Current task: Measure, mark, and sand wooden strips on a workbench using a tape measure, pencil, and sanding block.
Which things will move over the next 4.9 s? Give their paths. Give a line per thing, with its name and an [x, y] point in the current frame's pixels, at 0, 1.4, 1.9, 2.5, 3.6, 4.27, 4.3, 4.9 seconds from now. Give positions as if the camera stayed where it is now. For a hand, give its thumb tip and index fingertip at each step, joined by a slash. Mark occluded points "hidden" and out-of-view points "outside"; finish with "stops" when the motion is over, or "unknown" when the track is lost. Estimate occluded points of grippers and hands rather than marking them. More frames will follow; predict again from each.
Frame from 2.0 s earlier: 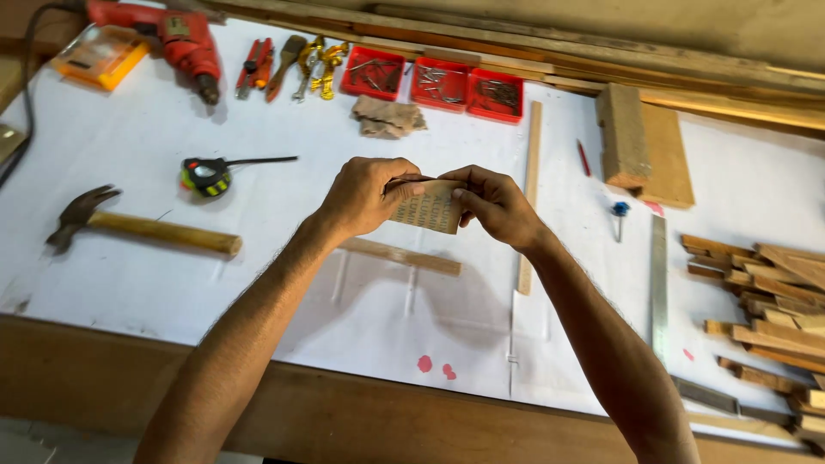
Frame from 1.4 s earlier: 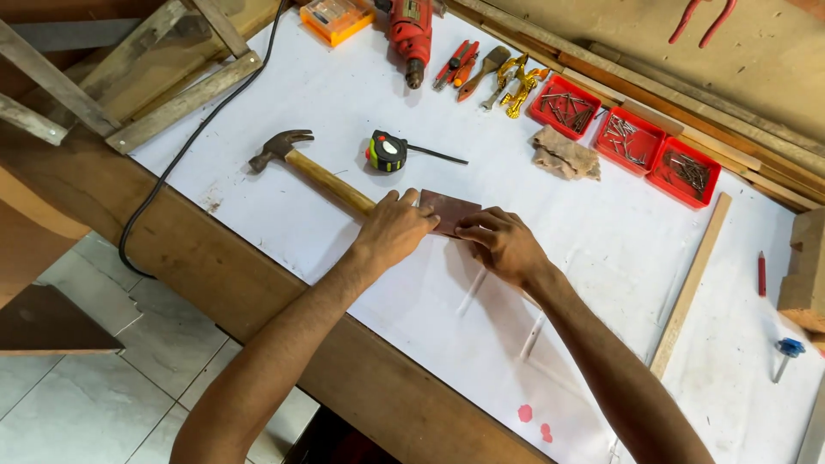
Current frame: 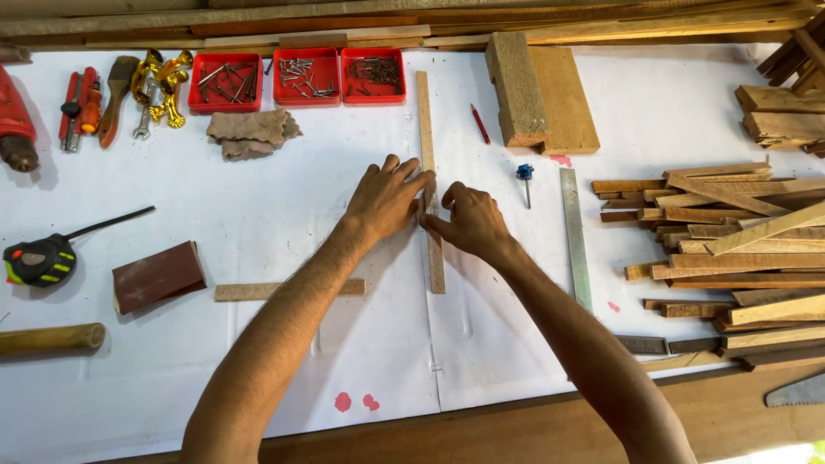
long wooden strip: [429, 182] [278, 164] [249, 177] [274, 175] [288, 178] stops
brown cloth rag: [253, 133] [253, 133] [253, 133] [253, 133] [263, 134] [314, 133] [319, 136] [480, 160]
left hand: [417, 206]/[428, 173] [234, 184]/[244, 169] [201, 183]/[203, 169] [230, 184]/[233, 174] [229, 145]/[227, 129] [240, 149]/[246, 154] [241, 155]/[254, 162] [462, 168]/[448, 178]
right hand: [425, 222]/[448, 206] [400, 207]/[398, 184] [330, 185]/[324, 169] [343, 178]/[338, 162] [264, 137]/[260, 130] [288, 133]/[287, 149] [297, 136]/[294, 154] [522, 155]/[495, 166]

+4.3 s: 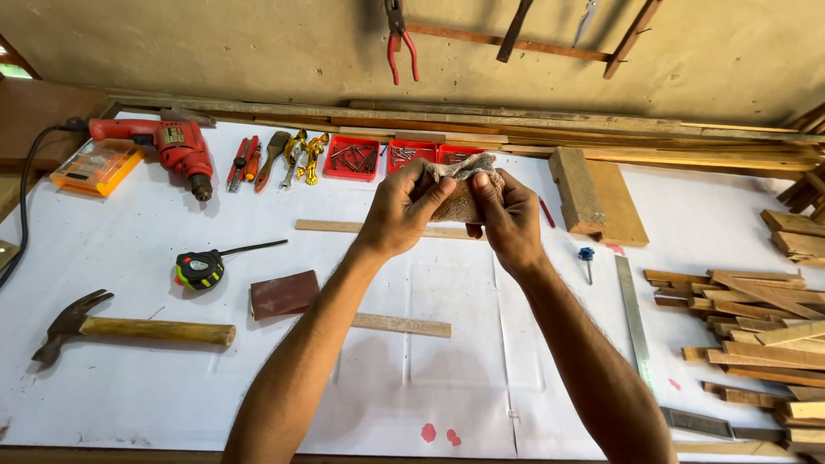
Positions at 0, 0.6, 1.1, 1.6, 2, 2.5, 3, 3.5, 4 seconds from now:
folded maroon sandpaper: [285, 294] [285, 294] [285, 294] [285, 294] [285, 294] [285, 294] [285, 294] [296, 287] [308, 282]
brown cloth rag: [460, 188] [575, 225] [644, 216] [615, 234] [633, 227] [629, 233] stops
left hand: [449, 183]/[442, 192] [583, 215]/[563, 225] [645, 212]/[637, 192] [616, 228]/[614, 222] [635, 218]/[635, 200] [553, 225]/[553, 199] [346, 261]/[339, 242] [301, 305]/[290, 275] [318, 305]/[297, 265]
right hand: [482, 177]/[466, 191] [626, 211]/[599, 221] [682, 213]/[692, 203] [643, 232]/[652, 220] [661, 225]/[676, 206] [595, 253]/[598, 236] [410, 274]/[412, 259] [348, 323]/[349, 301] [367, 296]/[365, 279]

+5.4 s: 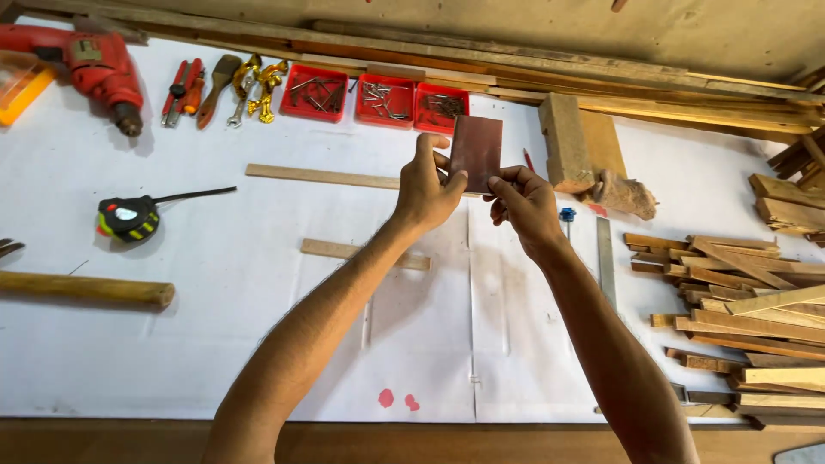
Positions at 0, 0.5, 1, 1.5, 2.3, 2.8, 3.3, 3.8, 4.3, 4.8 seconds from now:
folded maroon sandpaper: [476, 153] [518, 168] [501, 172] stops
black and green tape measure: [128, 218] [128, 218] [128, 218] [128, 218] [144, 229] [141, 221] [223, 185] [359, 226] [435, 267] [437, 270]
left hand: [462, 173]/[444, 144] [505, 187]/[499, 162] [484, 178]/[479, 155] [304, 181]/[287, 159] [147, 259]/[118, 215] [154, 247]/[114, 205] [246, 232]/[173, 157] [323, 232]/[308, 222] [299, 238]/[291, 234] [300, 249]/[299, 244]
right hand: [494, 181]/[491, 181] [534, 184]/[540, 178] [514, 185]/[525, 167] [341, 194]/[349, 159] [157, 253]/[132, 205] [148, 267]/[132, 202] [184, 225]/[218, 185] [336, 262]/[322, 220] [409, 268]/[406, 269] [419, 271]/[417, 267]

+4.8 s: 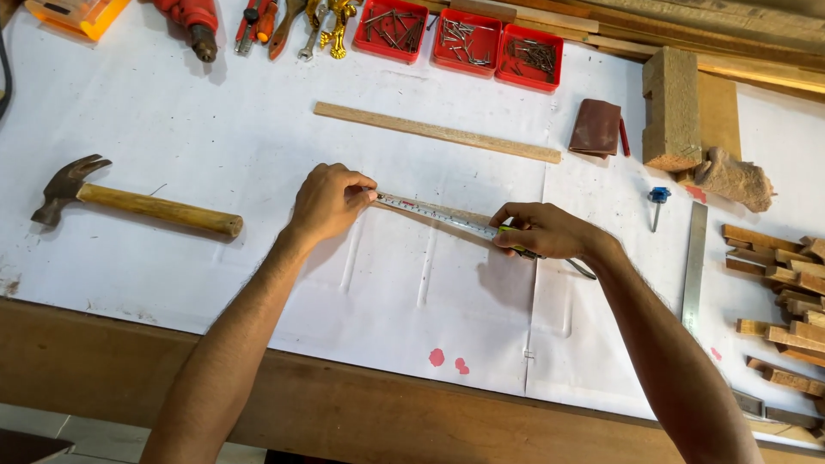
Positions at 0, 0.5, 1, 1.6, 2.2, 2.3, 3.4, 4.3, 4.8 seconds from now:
black and green tape measure: [518, 240] [550, 236] [567, 224] [563, 228] [561, 209] [524, 192] [217, 183] [177, 145] [158, 143]
left hand: [374, 196]/[373, 191] [383, 200]/[379, 193] [383, 200]/[378, 191] [383, 199]/[378, 191] [373, 161]/[369, 153] [391, 167]/[387, 154] [186, 230]/[155, 176] [143, 166]/[106, 123] [284, 163]/[260, 111]
right hand: [500, 239]/[496, 232] [525, 233]/[530, 234] [548, 236]/[555, 226] [550, 243]/[553, 226] [535, 239]/[555, 197] [498, 238]/[511, 181] [198, 231]/[165, 170] [169, 170]/[147, 109] [344, 171]/[338, 150]

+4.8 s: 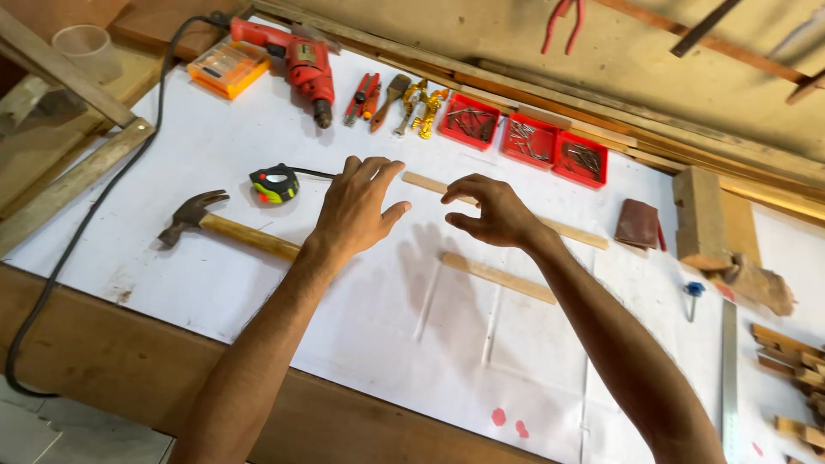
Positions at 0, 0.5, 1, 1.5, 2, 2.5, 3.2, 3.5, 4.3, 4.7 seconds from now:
folded maroon sandpaper: [637, 224] [637, 224] [637, 224] [637, 224] [637, 224] [637, 224] [637, 224] [647, 219] [711, 227] [685, 237]
short wooden strip: [499, 277] [504, 276] [565, 292] [560, 285] [551, 287] [552, 291] [549, 304] stops
left hand: [404, 206]/[398, 164] [466, 272]/[468, 251] [538, 254]/[545, 246] [561, 268]/[566, 247] [549, 295]/[550, 253] [547, 300]/[549, 255] [636, 246]/[630, 222] [655, 244]/[632, 210] [678, 214]/[700, 208] [669, 219]/[689, 216]
right hand: [448, 218]/[444, 201] [543, 298]/[537, 280] [574, 312]/[572, 284] [571, 297]/[573, 274] [560, 300]/[561, 267] [562, 304]/[567, 267] [656, 258]/[678, 229] [641, 264]/[657, 240] [728, 271]/[821, 223] [699, 261]/[707, 245]

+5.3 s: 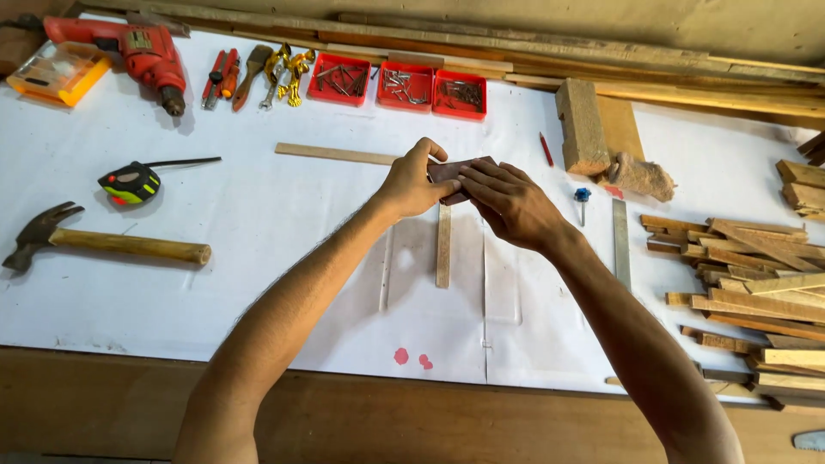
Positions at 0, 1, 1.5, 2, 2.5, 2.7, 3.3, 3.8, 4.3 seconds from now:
folded maroon sandpaper: [458, 178] [442, 219] [443, 204] [445, 211] [445, 191] [445, 191] [445, 215] [446, 200] [447, 203]
short wooden strip: [443, 237] [443, 237] [443, 237] [443, 237] [443, 228] [443, 227] [443, 235] [447, 216] [446, 212]
left hand: [457, 188]/[441, 159] [430, 237]/[431, 215] [431, 221]/[435, 200] [429, 229]/[436, 207] [448, 259]/[434, 185] [450, 255]/[435, 188] [431, 234]/[437, 212] [446, 228]/[440, 195] [446, 223]/[440, 207]
right hand: [474, 201]/[460, 178] [455, 240]/[446, 208] [460, 220]/[445, 192] [459, 228]/[448, 198] [462, 204]/[448, 180] [460, 208]/[448, 182] [464, 233]/[450, 205] [464, 212]/[451, 190] [468, 211]/[453, 197]

